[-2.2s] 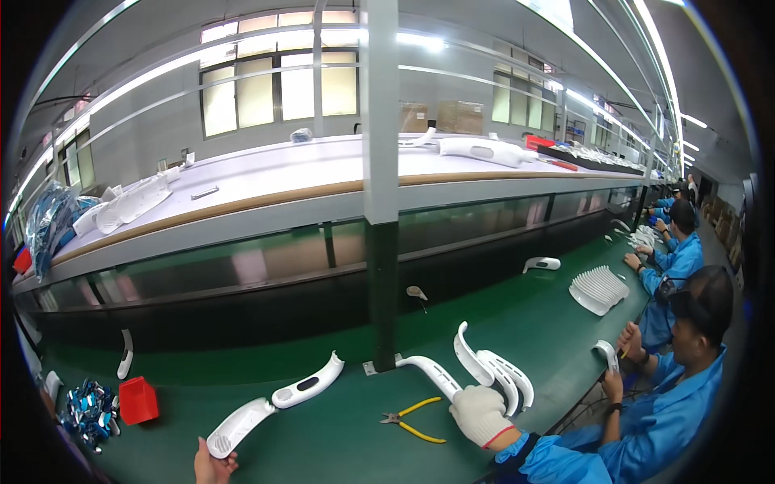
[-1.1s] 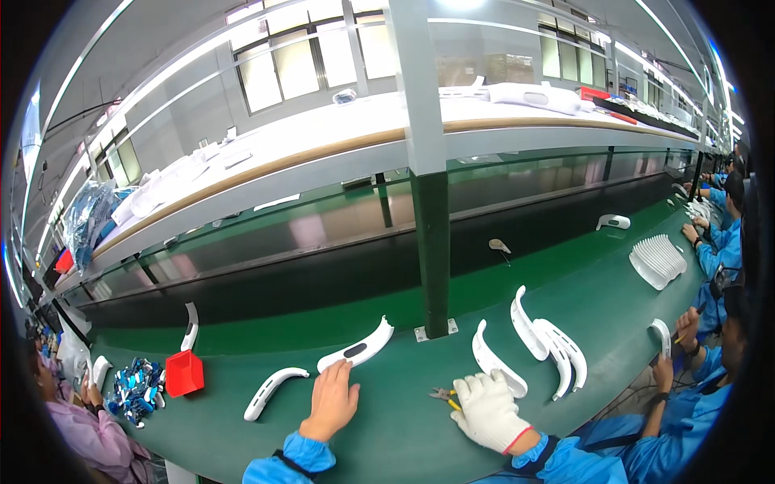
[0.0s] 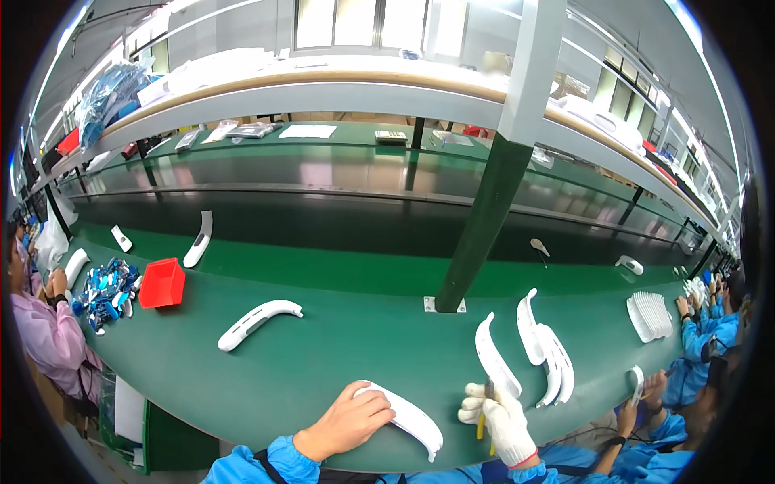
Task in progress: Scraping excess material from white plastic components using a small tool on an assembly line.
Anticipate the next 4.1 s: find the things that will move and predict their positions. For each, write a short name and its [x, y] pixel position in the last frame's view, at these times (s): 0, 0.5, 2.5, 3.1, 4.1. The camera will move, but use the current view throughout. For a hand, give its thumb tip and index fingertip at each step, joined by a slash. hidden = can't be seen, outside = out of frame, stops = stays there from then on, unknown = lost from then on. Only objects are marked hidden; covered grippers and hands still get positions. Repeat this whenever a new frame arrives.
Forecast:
yellow-handled cutting pliers: [487, 405] [448, 435] [424, 474] [462, 467] [435, 445]
curved white slotted plastic shell: [406, 415] [390, 424] [381, 441] [388, 459] [397, 460]
left hand: [383, 422]/[390, 415] [364, 431]/[380, 418] outside outside/[404, 483] outside
right hand: [488, 407]/[478, 392] [427, 437]/[440, 425] [407, 475]/[417, 454] [447, 470]/[436, 455] [404, 436]/[394, 440]

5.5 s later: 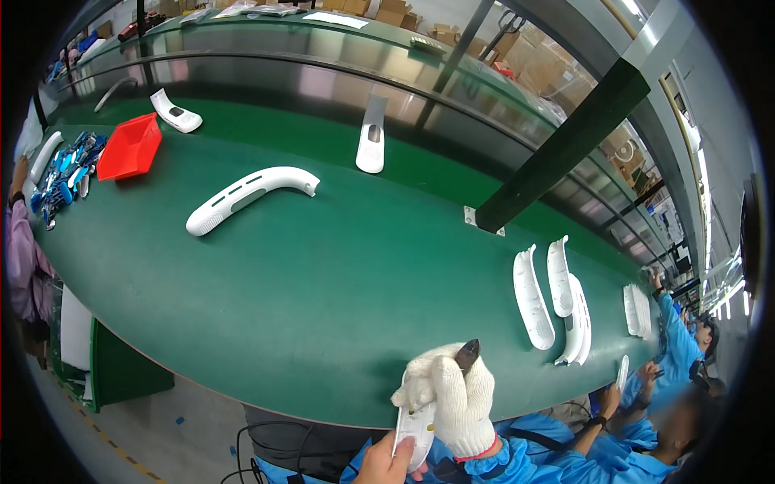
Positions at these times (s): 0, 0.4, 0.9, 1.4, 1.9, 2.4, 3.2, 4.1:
yellow-handled cutting pliers: [463, 365] [460, 352] [458, 347] [456, 346] [454, 349] [451, 355] [471, 354] [485, 367]
curved white slotted plastic shell: [415, 426] [417, 422] [418, 426] [419, 428] [420, 429] [417, 436] [420, 421] [422, 399]
left hand: [410, 439]/[420, 438] [410, 440]/[421, 440] [412, 441]/[421, 438] [399, 432]/[433, 443] [399, 436]/[433, 457] [398, 438]/[433, 456] [404, 435]/[433, 448] [414, 442]/[421, 437]
right hand: [443, 358]/[418, 364] [440, 347]/[416, 356] [438, 344]/[415, 353] [433, 341]/[412, 357] [435, 344]/[413, 360] [432, 349]/[411, 363] [450, 350]/[431, 358] [471, 359]/[447, 368]

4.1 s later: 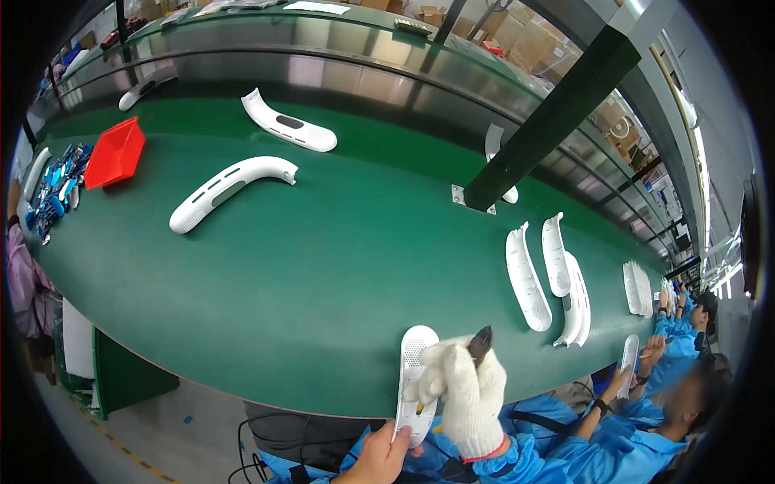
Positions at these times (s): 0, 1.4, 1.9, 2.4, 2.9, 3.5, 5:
yellow-handled cutting pliers: [476, 352] [475, 356] [480, 366] [499, 370] [377, 150] [402, 130] [588, 216]
curved white slotted plastic shell: [417, 385] [420, 384] [422, 385] [418, 388] [352, 143] [384, 142] [489, 116]
curved white slotted plastic shell: [287, 126] [287, 126] [287, 126] [287, 126] [287, 126] [287, 126] [520, 166]
left hand: [410, 430]/[417, 425] [409, 427]/[420, 425] [409, 430]/[419, 427] [407, 436]/[419, 426] [327, 352]/[322, 318] [348, 335]/[343, 308] [371, 194]/[390, 173]
right hand: [461, 344]/[437, 354] [457, 350]/[438, 362] [461, 357]/[443, 363] [462, 375]/[463, 356] [386, 160]/[396, 148] [398, 140]/[406, 140] [568, 197]/[566, 201]

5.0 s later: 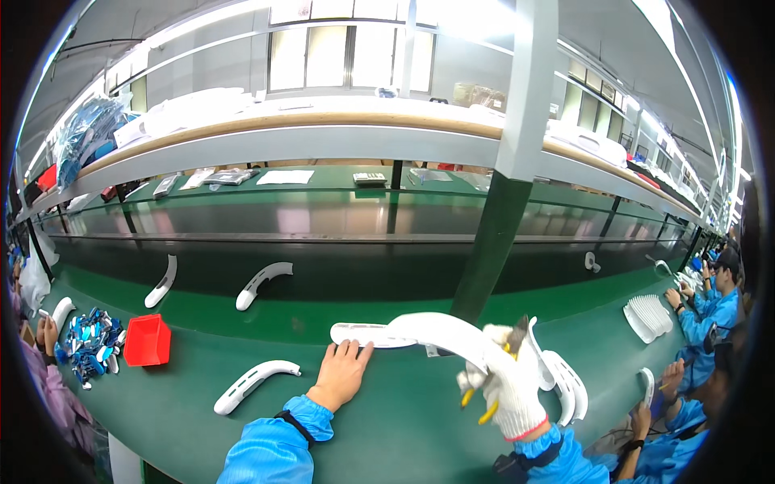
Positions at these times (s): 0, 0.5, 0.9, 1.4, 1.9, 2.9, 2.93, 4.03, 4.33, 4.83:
yellow-handled cutting pliers: [509, 351] [514, 432] [492, 434] [491, 440] [464, 461] [467, 468] [453, 474] [414, 469] [402, 477] [423, 461]
curved white slotted plastic shell: [252, 380] [252, 380] [252, 380] [252, 380] [189, 377] [193, 396] stops
curved white slotted plastic shell: [446, 332] [448, 411] [419, 448] [423, 441] [398, 444] outside outside outside outside outside
curved white slotted plastic shell: [259, 281] [259, 281] [292, 273] [225, 359] [179, 380] [184, 399] stops
left hand: [356, 365]/[367, 345] [343, 349]/[344, 339] [275, 317]/[274, 310] [221, 401]/[203, 382] [197, 403]/[175, 390] outside outside outside outside outside
right hand: [485, 345]/[487, 347] [508, 419]/[502, 414] [486, 440]/[478, 441] [485, 437]/[478, 433] [452, 453]/[445, 450] [441, 476]/[425, 482] [433, 481]/outside [398, 473]/outside [383, 473]/outside [406, 460]/[405, 478]

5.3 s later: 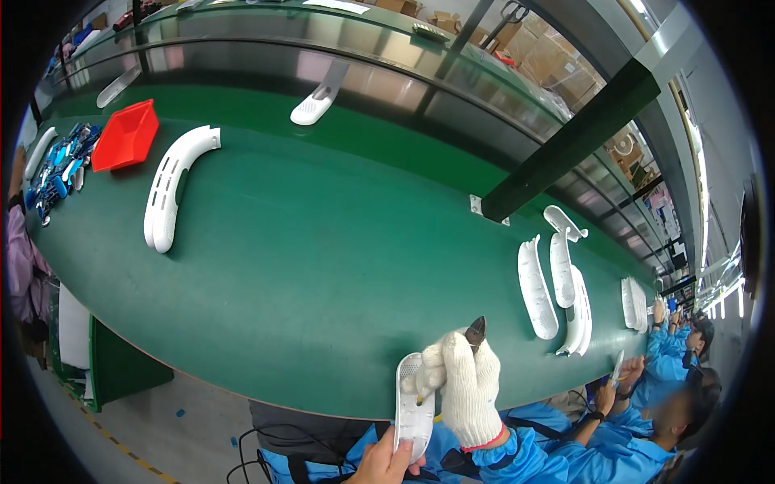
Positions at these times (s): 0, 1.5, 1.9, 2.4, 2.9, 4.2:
yellow-handled cutting pliers: [472, 339] [465, 342] [476, 328] [470, 367] stops
curved white slotted plastic shell: [414, 407] [408, 415] [409, 407] [406, 386] stops
left hand: [406, 438]/[420, 440] [400, 448]/[411, 435] [402, 456]/[412, 443] [401, 434]/[408, 429] [402, 434]/[407, 440] [401, 433]/[412, 442]
right hand: [453, 333]/[438, 358] [447, 335]/[430, 356] [457, 325]/[431, 335] [456, 364]/[429, 384] [449, 365]/[428, 378] [454, 364]/[431, 385]

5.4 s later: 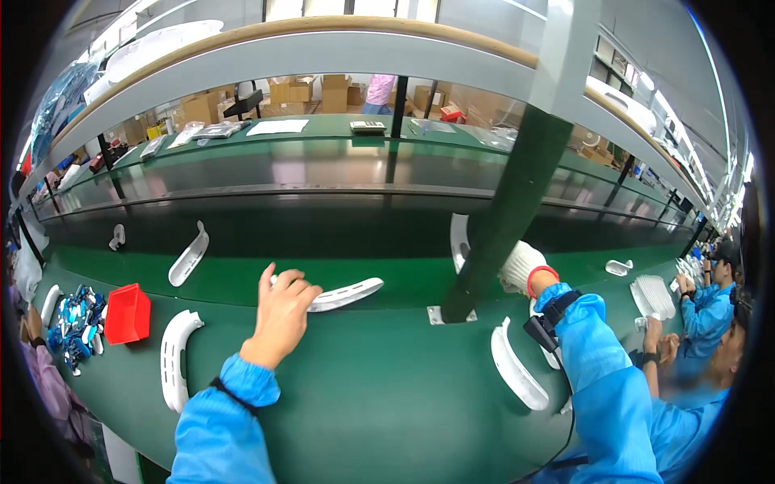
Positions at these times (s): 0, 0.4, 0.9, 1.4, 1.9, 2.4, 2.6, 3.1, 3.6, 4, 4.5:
yellow-handled cutting pliers: hidden hidden hidden [590, 329] [492, 414] [464, 458] [441, 463] [450, 464] [449, 469] [454, 461] [458, 455]
curved white slotted plastic shell: [339, 296] [415, 331] stops
curved white slotted plastic shell: [460, 244] [477, 249] [508, 272] [558, 313] [422, 476] outside outside outside outside outside outside
curved white slotted plastic shell: [189, 257] [189, 257] [261, 286] [226, 370] [219, 394] stops
left hand: [311, 300]/[324, 291] [252, 267]/[249, 246] [233, 312]/[233, 298] [239, 430]/[219, 391] outside outside outside outside outside outside outside
right hand: [508, 267]/[507, 263] [480, 272]/[493, 265] [510, 259]/[519, 261] [573, 338]/[581, 325] [480, 421]/[468, 410] [450, 463]/[425, 464] [431, 463]/[413, 467] [433, 466]/[416, 465] [432, 471]/[415, 471] [431, 465]/[423, 469] [438, 462]/[423, 469]

